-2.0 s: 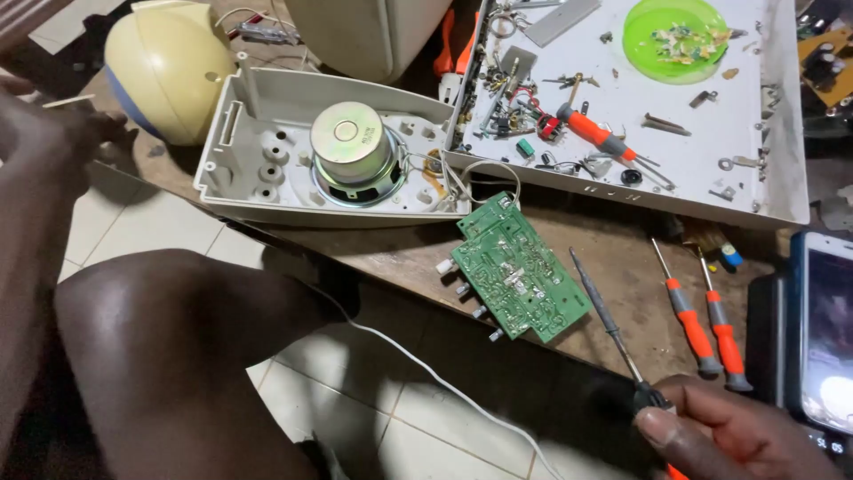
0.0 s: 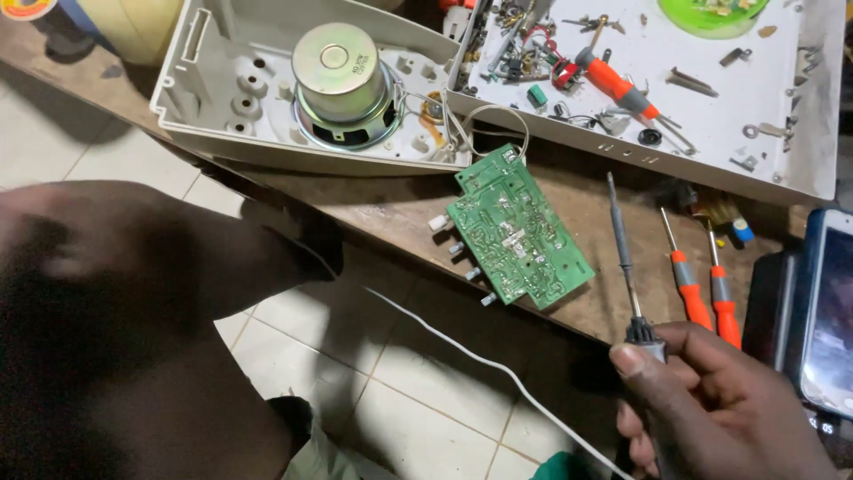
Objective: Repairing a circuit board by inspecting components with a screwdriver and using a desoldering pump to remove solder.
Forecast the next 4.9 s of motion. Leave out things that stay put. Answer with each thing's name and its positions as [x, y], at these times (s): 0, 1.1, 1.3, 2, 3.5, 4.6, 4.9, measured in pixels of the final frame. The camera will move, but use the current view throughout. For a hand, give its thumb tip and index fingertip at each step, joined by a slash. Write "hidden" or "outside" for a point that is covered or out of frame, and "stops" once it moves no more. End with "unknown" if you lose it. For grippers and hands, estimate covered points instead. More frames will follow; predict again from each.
gray soldering iron: [640, 327] [639, 382] [638, 380] [625, 380] [609, 367] [590, 358] [583, 355]
left hand: [180, 216]/[174, 231] [532, 262]/[451, 145] [535, 264]/[455, 149] [541, 267]/[480, 162] [533, 252]/[465, 152] stops
right hand: [623, 354]/[613, 369] [611, 403]/[622, 427] [614, 399]/[623, 423] [610, 386]/[619, 408] [617, 369]/[626, 390] [594, 361]/[603, 381] [565, 368]/[575, 389]

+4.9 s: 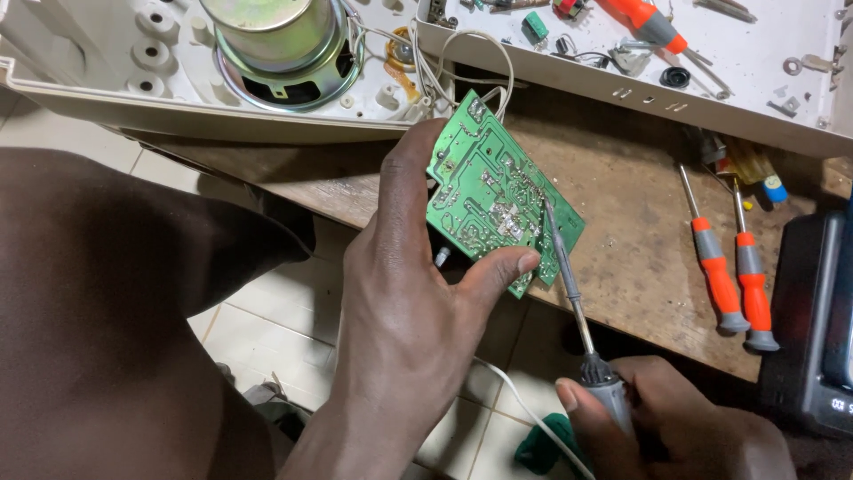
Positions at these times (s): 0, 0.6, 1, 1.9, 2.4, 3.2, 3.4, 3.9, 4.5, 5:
green circuit board: [503, 197] [507, 197] [500, 195] [496, 195] [587, 255] [560, 290] [552, 289] [536, 288] [544, 290] [536, 290]
gray soldering iron: [593, 363] [593, 365] [590, 359] [607, 357] [821, 310] [765, 382] [755, 379] [724, 381] [735, 386] [721, 386]
left hand: [535, 256]/[442, 126] [541, 258]/[453, 124] [528, 249]/[435, 121] [522, 244]/[413, 117] [573, 300]/[506, 144] [586, 355]/[496, 174] [578, 355]/[486, 171] [560, 341]/[481, 174] stops
right hand: [574, 380]/[585, 401] [585, 369]/[613, 369] [611, 358]/[625, 353] [645, 348]/[622, 336] [815, 356]/[735, 322] [680, 421]/[676, 369] [679, 423]/[669, 364] [645, 417]/[651, 362] [655, 422]/[657, 366] [642, 419]/[651, 365]

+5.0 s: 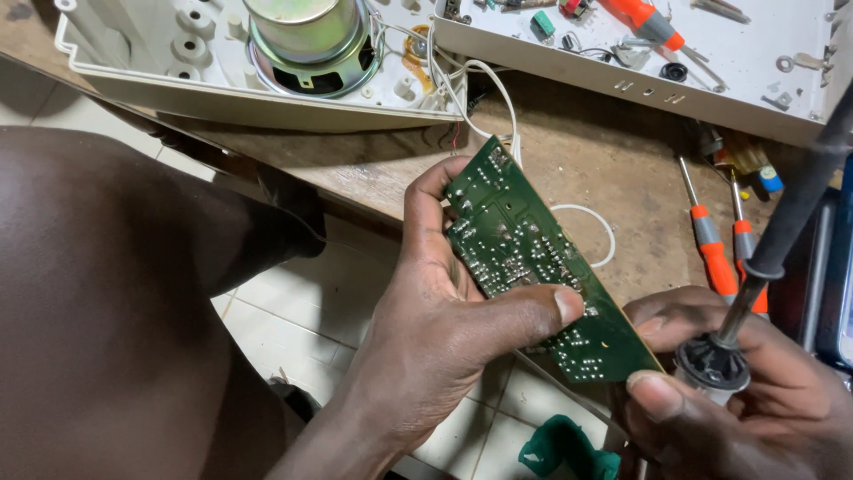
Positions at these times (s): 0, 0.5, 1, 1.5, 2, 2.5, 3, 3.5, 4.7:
green circuit board: [542, 263] [543, 261] [496, 289] [500, 301] [502, 300] [506, 304] [495, 301] [463, 294] [488, 291]
gray soldering iron: [717, 355] [714, 351] [657, 287] [631, 275] [666, 292] [677, 302] [681, 304] [681, 330] [639, 302]
left hand: [568, 296]/[491, 156] [553, 256]/[497, 156] [468, 198]/[488, 159] [478, 202]/[505, 167] [501, 212]/[508, 183] [509, 218]/[512, 186] [495, 200]/[517, 183] [417, 179]/[513, 160] [490, 242]/[468, 146]
right hand: [643, 388]/[651, 338] [633, 385]/[638, 329] [562, 342]/[576, 299] [527, 323]/[557, 274] [558, 347]/[580, 287] [560, 344]/[585, 285] [543, 344]/[575, 300] [566, 357]/[579, 331] [557, 307]/[549, 295]

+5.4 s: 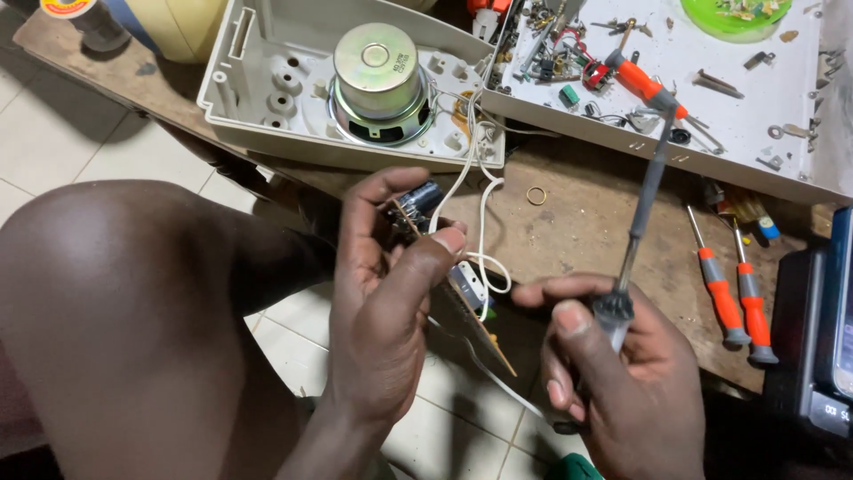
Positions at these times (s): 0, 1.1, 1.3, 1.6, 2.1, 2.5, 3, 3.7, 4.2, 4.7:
green circuit board: [453, 277] [507, 281] [507, 271] [504, 277] [554, 261] [545, 256] [564, 271] [562, 277] stops
gray soldering iron: [616, 304] [615, 254] [638, 251] [656, 260] [717, 250] [688, 255] [698, 262] [689, 263] stops
left hand: [453, 238]/[425, 181] [504, 241]/[501, 184] [485, 220]/[470, 185] [471, 222]/[462, 192] [487, 263]/[472, 208] [481, 261]/[465, 208] [488, 270]/[471, 233] [489, 268]/[463, 247] [488, 272]/[469, 249] [486, 271]/[479, 241]
right hand: [564, 308]/[549, 296] [558, 287]/[573, 261] [582, 290]/[595, 259] [570, 314]/[606, 267] [632, 265]/[666, 246] [631, 283]/[644, 251] [662, 294]/[655, 258] [666, 284]/[647, 260] [669, 284]/[644, 262] [663, 284]/[639, 262]

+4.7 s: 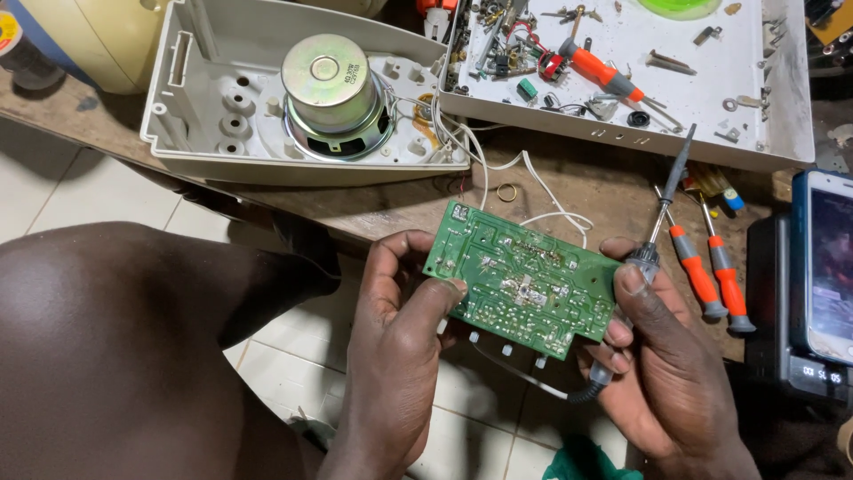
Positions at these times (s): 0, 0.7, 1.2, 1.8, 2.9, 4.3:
green circuit board: [524, 283] [524, 268] [544, 242] [554, 245] [559, 221] [559, 221]
gray soldering iron: [648, 253] [663, 254] [705, 266] [690, 270] [515, 214] outside
left hand: [451, 283]/[442, 251] [455, 263]/[454, 234] [501, 292]/[473, 215] [495, 288]/[458, 230] [534, 237]/[532, 231] outside
right hand: [628, 274]/[604, 253] [621, 278]/[623, 252] [619, 284]/[648, 257] [636, 286]/[639, 275] [575, 365]/[600, 272] [529, 358]/[526, 337]

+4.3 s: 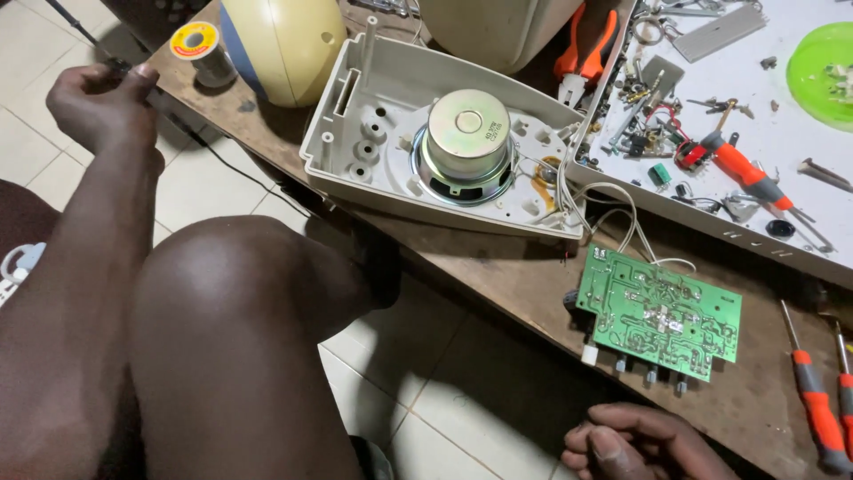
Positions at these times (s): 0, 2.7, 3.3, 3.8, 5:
left hand: [153, 70]/[114, 71] [445, 192]/[477, 212] [810, 446]/outside outside [681, 243]/[652, 256]
right hand: [596, 437]/[594, 413] outside [843, 470]/outside [843, 454]/[844, 449] outside

